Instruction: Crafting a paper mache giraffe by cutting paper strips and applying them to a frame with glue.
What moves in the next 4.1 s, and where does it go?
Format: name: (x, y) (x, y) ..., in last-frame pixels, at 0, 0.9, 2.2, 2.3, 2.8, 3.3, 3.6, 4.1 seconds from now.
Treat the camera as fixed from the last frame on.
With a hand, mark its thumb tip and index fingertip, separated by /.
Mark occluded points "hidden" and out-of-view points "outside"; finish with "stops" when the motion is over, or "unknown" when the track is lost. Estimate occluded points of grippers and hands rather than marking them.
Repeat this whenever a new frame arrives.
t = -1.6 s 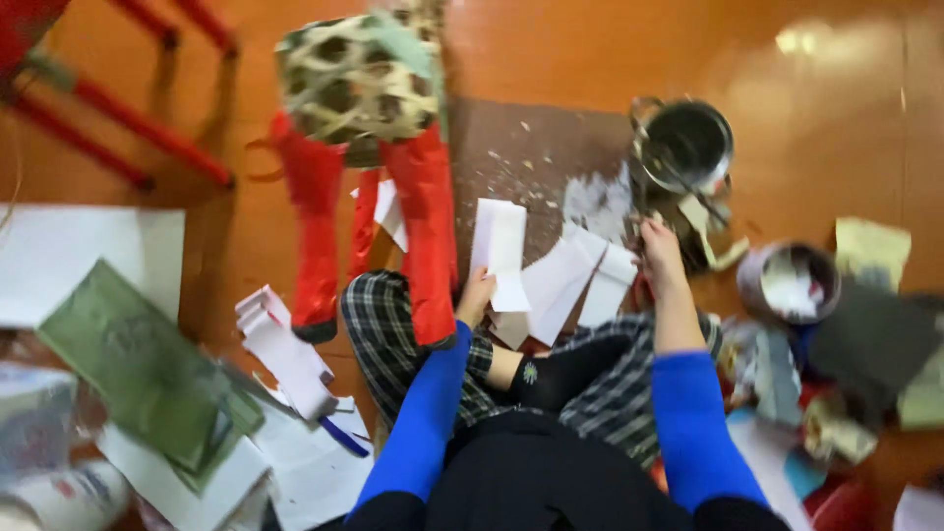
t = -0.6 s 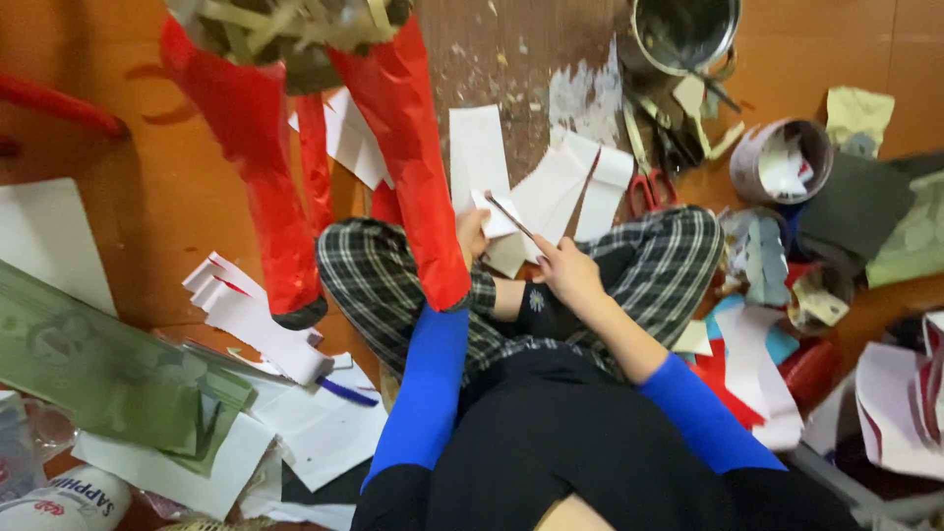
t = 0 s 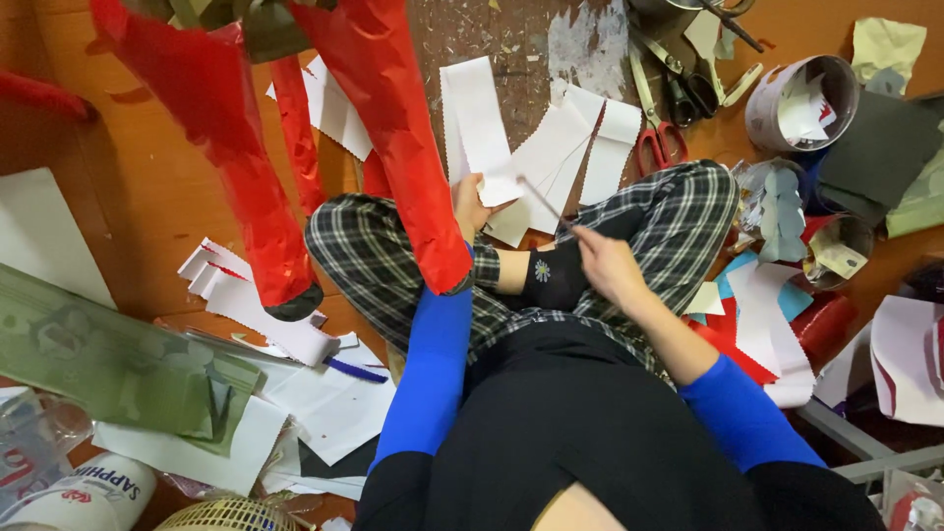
woven bamboo animal frame with red legs: (265, 30) (265, 30) (265, 30) (265, 30) (265, 30) (265, 30) (265, 30) outside
thin glue brush: (550, 208) (672, 23) (693, 16) stops
red paper strip with white back: (479, 130) (494, 105) (584, 151) (595, 154) (452, 208) (147, 90) (170, 61) (213, 27)
left hand: (481, 167)/(478, 172) (490, 139)/(506, 131) (536, 133)/(553, 123) (528, 153)/(512, 119) (372, 232)/(360, 237) outside/(13, 122) outside/(44, 78) (39, 24)/(87, 39)
right hand: (576, 245)/(565, 229) (663, 66)/(660, 40) (600, 134)/(576, 151) (592, 142)/(583, 142) (506, 183)/(508, 163) outside outside outside

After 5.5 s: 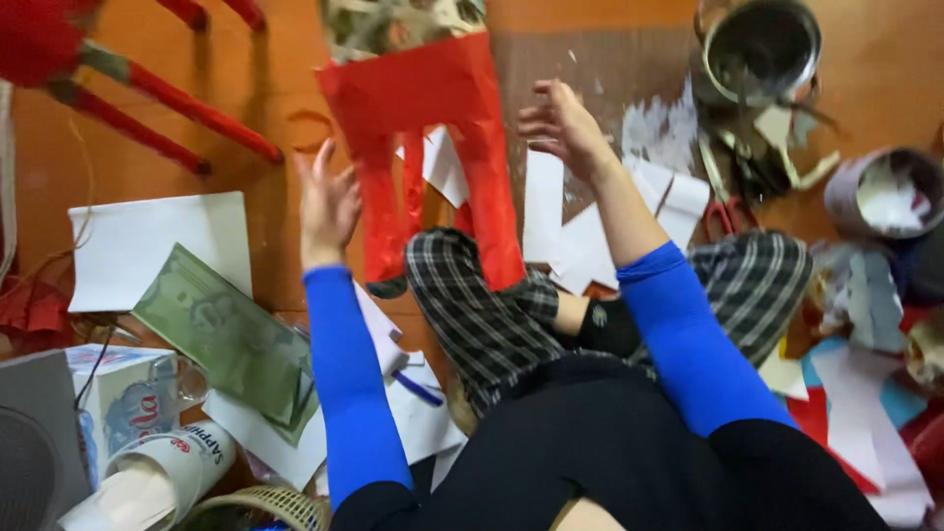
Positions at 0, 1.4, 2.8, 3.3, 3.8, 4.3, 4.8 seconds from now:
thin glue brush: (782, 100) (752, 81) (582, 263) (594, 235) (560, 177) (599, 197) (734, 144)
red paper strip with white back: (543, 204) (548, 196) (544, 199) (548, 194) (544, 204) (544, 206) (515, 230)
left hand: (313, 165)/(337, 144) (538, 223)/(530, 219) (551, 241)/(549, 229) (548, 233)/(545, 224) (547, 241)/(541, 232) (543, 263)/(556, 242) (546, 245)/(542, 247)
right hand: (552, 92)/(533, 97) (742, 124)/(741, 106) (617, 302)/(605, 287) (623, 274)/(614, 253) (578, 212)/(570, 195) (604, 209)/(593, 186) (725, 153)/(708, 144)

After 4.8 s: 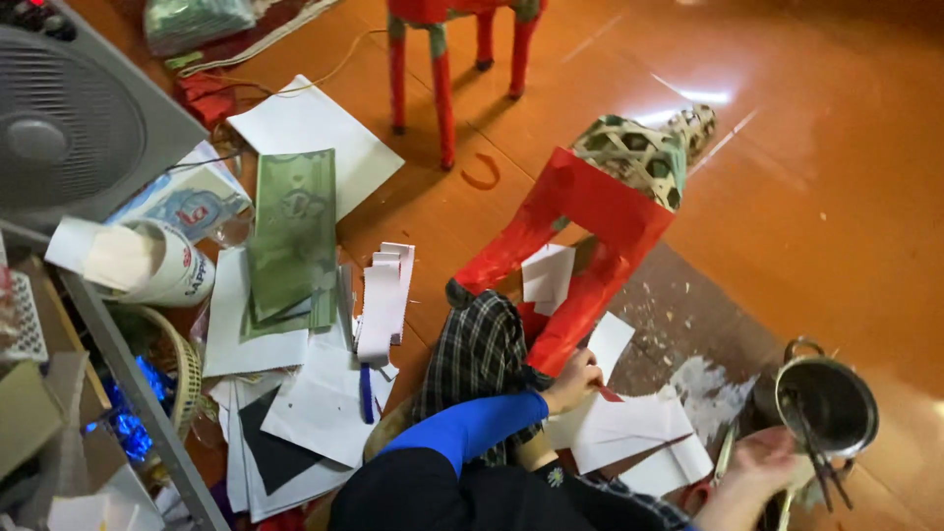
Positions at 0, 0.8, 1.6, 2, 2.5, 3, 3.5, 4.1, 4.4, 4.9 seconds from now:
woven bamboo animal frame with red legs: (617, 180) (617, 180) (667, 162) (663, 167) (661, 175) (654, 177) (661, 173) (658, 179) stops
thin glue brush: (810, 450) (865, 430) stops
red paper strip with white back: (606, 351) (632, 296) (677, 153) (674, 159) (671, 170) (659, 174) (666, 170) (662, 178) stops
red paper strip with white back: (619, 420) (619, 420) (619, 420) (619, 420) (619, 420) (619, 420) (619, 420) (619, 420) (619, 420) (664, 405)
left hand: (607, 387)/(604, 385) (593, 285)/(586, 281) (596, 128)/(624, 101) (598, 136)/(626, 110) (596, 147)/(624, 123) (589, 151)/(610, 137) (598, 153)/(618, 134) (585, 144)/(598, 128) (530, 178)/(534, 175) (626, 399)/(632, 381)
right hand: (796, 451)/(789, 431) (691, 317)/(702, 318) (761, 180)/(728, 204) (752, 191)/(719, 214) (741, 200)/(711, 222) (725, 202)/(698, 221) (723, 211)/(732, 187) (717, 219)/(731, 203) (711, 279)/(729, 261) (658, 412)/(659, 413)

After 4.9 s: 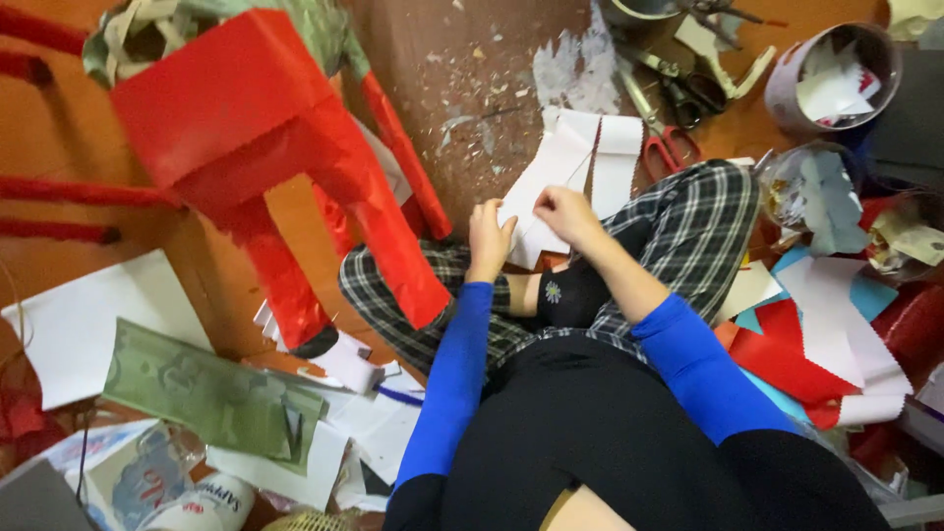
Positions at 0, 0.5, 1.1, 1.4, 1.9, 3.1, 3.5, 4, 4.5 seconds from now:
thin glue brush: (708, 21) outside (624, 53) (556, 170) (509, 219) (503, 137) (505, 138) (552, 106) outside
red paper strip with white back: (541, 184) (545, 176) (500, 175) (502, 175) (500, 180) (496, 165) (496, 166) (485, 169) (498, 158)
left hand: (513, 223)/(501, 205) (515, 212)/(502, 196) (500, 205)/(492, 198) (507, 206)/(503, 199) (510, 208)/(507, 207) (505, 205)/(508, 199) (504, 201)/(507, 197) (488, 197)/(490, 189) (474, 153)/(475, 135)
right hand: (539, 210)/(541, 209) (690, 3)/outside (636, 73)/(628, 57) (570, 176)/(554, 159) (561, 234)/(544, 212) (534, 166)/(513, 145) (536, 176)/(514, 150) (558, 118)/(545, 101) (533, 169)/(513, 157)

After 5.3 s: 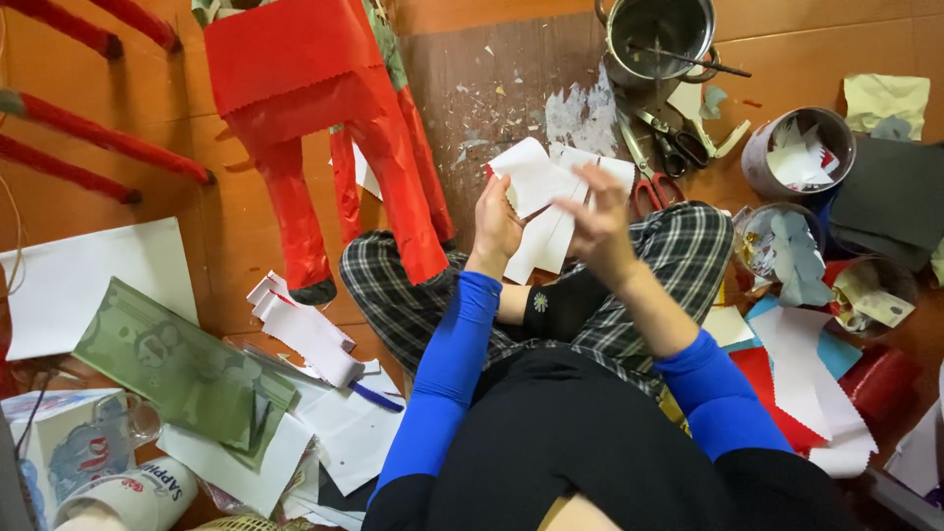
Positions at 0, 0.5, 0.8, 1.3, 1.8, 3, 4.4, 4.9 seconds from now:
woven bamboo animal frame with red legs: (298, 62) (298, 62) (298, 62) (298, 62) (297, 40) (317, 64) (318, 63) (316, 53)
red paper strip with white back: (531, 174) (548, 172) (534, 192) outside outside (286, 21) (288, 19) (284, 7)
left hand: (504, 175)/(503, 158) (542, 199)/(531, 168) (507, 197)/(498, 195) (120, 49)/(21, 16) (184, 47)/outside (264, 90)/(264, 64) (259, 96)/(241, 76) (244, 86)/(219, 68)
right hand: (569, 198)/(547, 196) (554, 191)/(553, 190) (524, 213)/(514, 154) outside outside (360, 18)/(355, 23) (359, 16)/outside (365, 27)/outside

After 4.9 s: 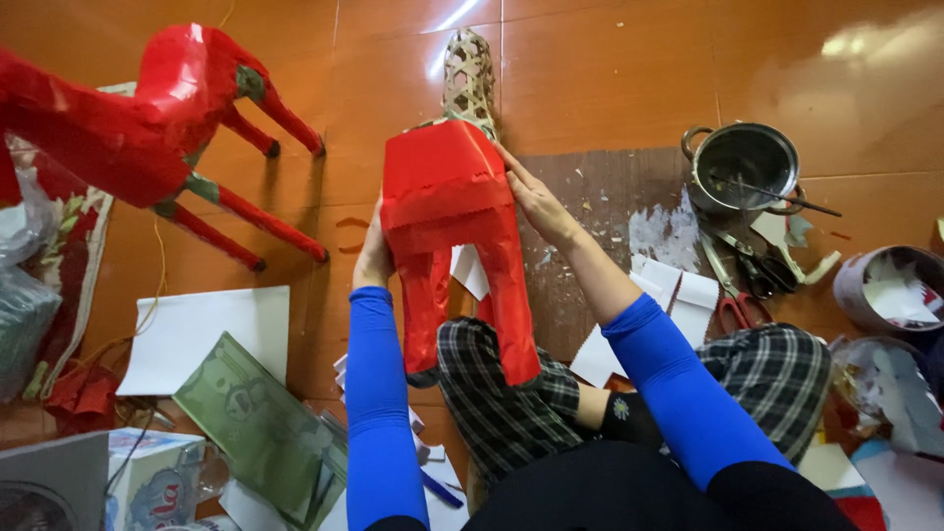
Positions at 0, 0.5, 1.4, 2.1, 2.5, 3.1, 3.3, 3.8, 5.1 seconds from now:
woven bamboo animal frame with red legs: (447, 180) (443, 181) (570, 186) (567, 207) (536, 140) stops
thin glue brush: (770, 193) (770, 193) (770, 193) (770, 193) (770, 193) (744, 196) (728, 189) (696, 242) (569, 308)
red paper strip with white back: (441, 153) (575, 239) stops
red paper strip with white back: (612, 336) (612, 336) (612, 336) (612, 336) (629, 339) (609, 319) (600, 316) (584, 322) (571, 317)
left hand: (387, 201)/(369, 185) (438, 322)/(407, 275) (569, 243)/(552, 203) (559, 275)/(530, 250) (589, 344)/(580, 336) (592, 350)/(578, 339) (584, 344)/(572, 327) (575, 342)/(568, 333) (577, 356)/(576, 356)
right hand: (504, 173)/(492, 142) (508, 337)/(511, 275) (618, 278)/(610, 276) (611, 290)/(633, 256) (602, 374)/(612, 359) (706, 221)/(722, 214) (717, 190)/(724, 205) (694, 250)/(685, 246) (600, 354)/(591, 329)

